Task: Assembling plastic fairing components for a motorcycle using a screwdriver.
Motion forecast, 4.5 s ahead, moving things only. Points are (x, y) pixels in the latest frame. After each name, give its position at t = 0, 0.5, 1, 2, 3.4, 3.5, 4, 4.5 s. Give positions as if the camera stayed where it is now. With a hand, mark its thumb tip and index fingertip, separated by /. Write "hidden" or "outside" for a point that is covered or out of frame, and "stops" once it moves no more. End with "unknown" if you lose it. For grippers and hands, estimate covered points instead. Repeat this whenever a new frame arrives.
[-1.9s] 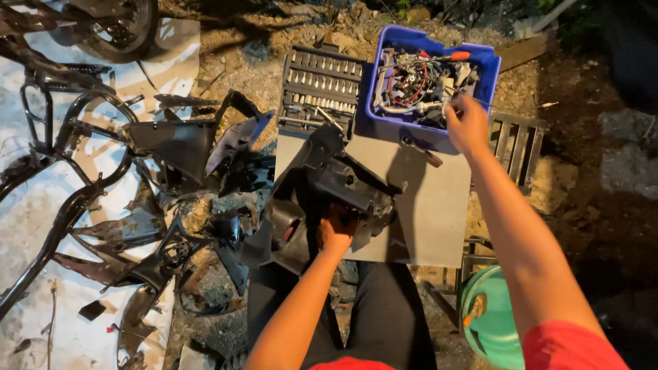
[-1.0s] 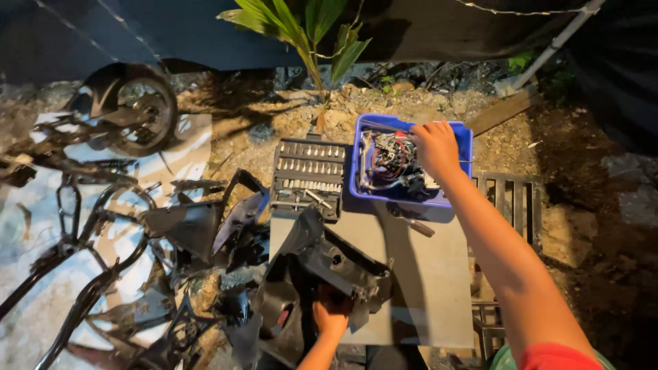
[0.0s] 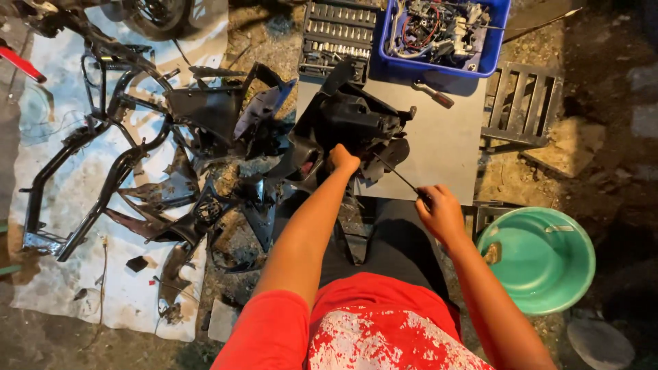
long screwdriver with red and black handle: (407, 183) (399, 174) (397, 177) (426, 166) (396, 124) (397, 125) (399, 124) (394, 121)
left hand: (358, 154)/(345, 150) (361, 154)/(349, 148) (363, 156)/(350, 151) (357, 157)/(359, 158) (356, 157)/(358, 159) (356, 159)/(356, 160) (359, 155)/(357, 151) (357, 158)/(350, 155)
right hand: (419, 199)/(419, 189) (408, 190)/(410, 180) (406, 192)/(409, 182) (402, 175)/(409, 187) (372, 136)/(375, 136) stops

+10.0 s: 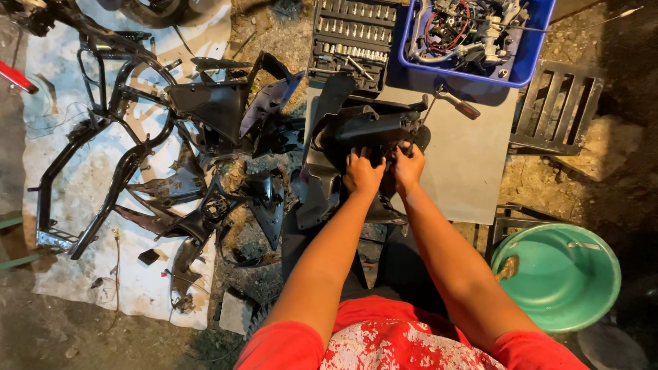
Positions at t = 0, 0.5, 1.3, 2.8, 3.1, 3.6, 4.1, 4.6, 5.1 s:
large black plastic fairing: (357, 149) (357, 149) (355, 150) (349, 151) (351, 155) (349, 152) (356, 152) (355, 171) (355, 200)
long screwdriver with red and black handle: (417, 129) (414, 129) (414, 127) (443, 158) (440, 163) (449, 166) stops
left hand: (383, 159)/(368, 148) (383, 159)/(367, 148) (381, 158)/(366, 147) (366, 160)/(357, 146) (368, 137)/(354, 107) (363, 137)/(363, 113) (365, 140)/(373, 110) (375, 146)/(369, 108) (381, 153)/(365, 120)
right hand: (394, 146)/(396, 145) (395, 139)/(396, 142) (394, 143)/(394, 142) (417, 164)/(421, 161) (413, 165)/(425, 158) (376, 150)/(383, 142) (380, 142)/(383, 138) (389, 150)/(389, 152) (455, 152)/(494, 133)

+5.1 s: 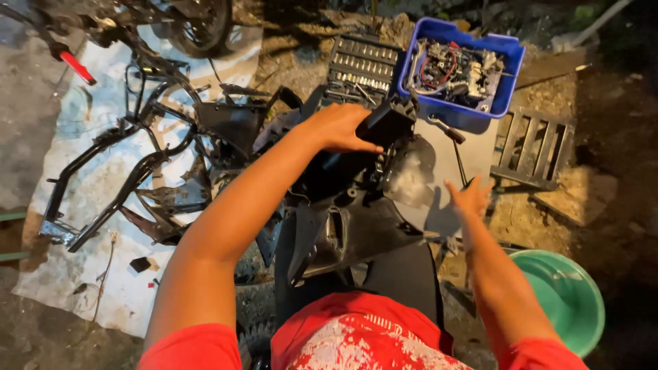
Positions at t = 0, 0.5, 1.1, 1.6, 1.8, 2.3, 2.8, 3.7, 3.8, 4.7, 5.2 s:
large black plastic fairing: (352, 192) (354, 200) (349, 186) (342, 181) (340, 186) (341, 226) (339, 258) (354, 290) (353, 290) (350, 297) (351, 298)
long screwdriver with red and black handle: (462, 171) (447, 191) (463, 104) (466, 107) (468, 109) hidden hidden hidden hidden hidden hidden
left hand: (378, 149)/(367, 124) (371, 158)/(361, 132) (363, 138)/(351, 120) (358, 138)/(345, 111) (356, 138)/(339, 103) (360, 186)/(333, 162) (345, 217)/(337, 199) (359, 256)/(333, 228) stops
right hand: (447, 178)/(482, 165) (446, 196)/(451, 190) (478, 116)/(472, 106) (478, 115)/(477, 104) (473, 113)/(479, 101) (397, 191)/(388, 182) (385, 216)/(386, 208) (385, 243)/(386, 235) (385, 242)/(387, 235) (387, 260)/(380, 255) (381, 263)/(378, 256)

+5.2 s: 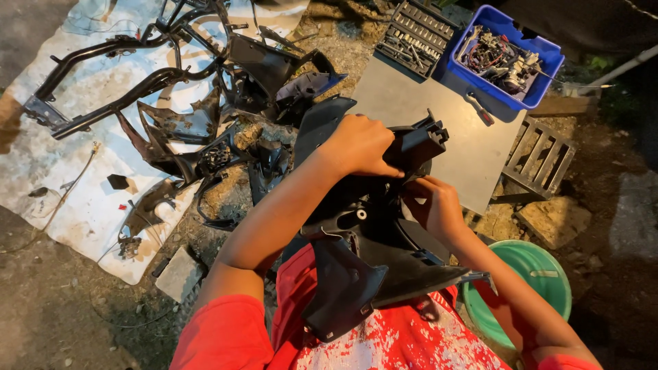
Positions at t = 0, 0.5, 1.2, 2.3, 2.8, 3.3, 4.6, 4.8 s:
large black plastic fairing: (370, 220) (372, 220) (372, 219) (372, 220) (370, 219) (362, 212) (300, 222) (308, 222)
left hand: (396, 180)/(373, 150) (399, 180)/(376, 150) (398, 179)/(375, 150) (398, 180)/(376, 150) (396, 179)/(373, 148) (384, 172)/(358, 138) (296, 183)/(255, 170) (308, 183)/(268, 166)
right hand: (406, 195)/(406, 187) (413, 195)/(415, 186) (410, 194)/(412, 184) (414, 200)/(411, 186) (418, 188)/(413, 183) (401, 187)/(401, 174) (327, 176)/(324, 170) (336, 179)/(334, 174)

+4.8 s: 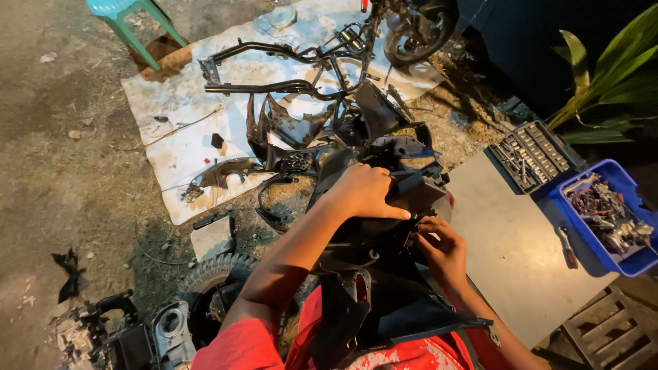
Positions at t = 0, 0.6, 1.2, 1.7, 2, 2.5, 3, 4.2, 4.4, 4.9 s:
large black plastic fairing: (378, 256) (389, 263) (390, 264) (391, 263) (391, 264) (391, 264) (392, 264) (395, 267) stops
left hand: (405, 222)/(375, 192) (421, 231)/(394, 200) (424, 232)/(396, 200) (424, 233)/(395, 202) (424, 234)/(397, 203) (424, 233)/(396, 202) (425, 233)/(397, 202) (426, 236)/(401, 205) (427, 237)/(408, 199) (430, 238)/(418, 201)
right hand: (419, 236)/(420, 230) (430, 246)/(433, 240) (433, 251)/(437, 240) (433, 250)/(435, 240) (431, 253)/(436, 243) (433, 254)/(436, 244) (434, 251)/(433, 248) (448, 255)/(448, 250) (450, 255)/(450, 250) (454, 260)/(459, 256)

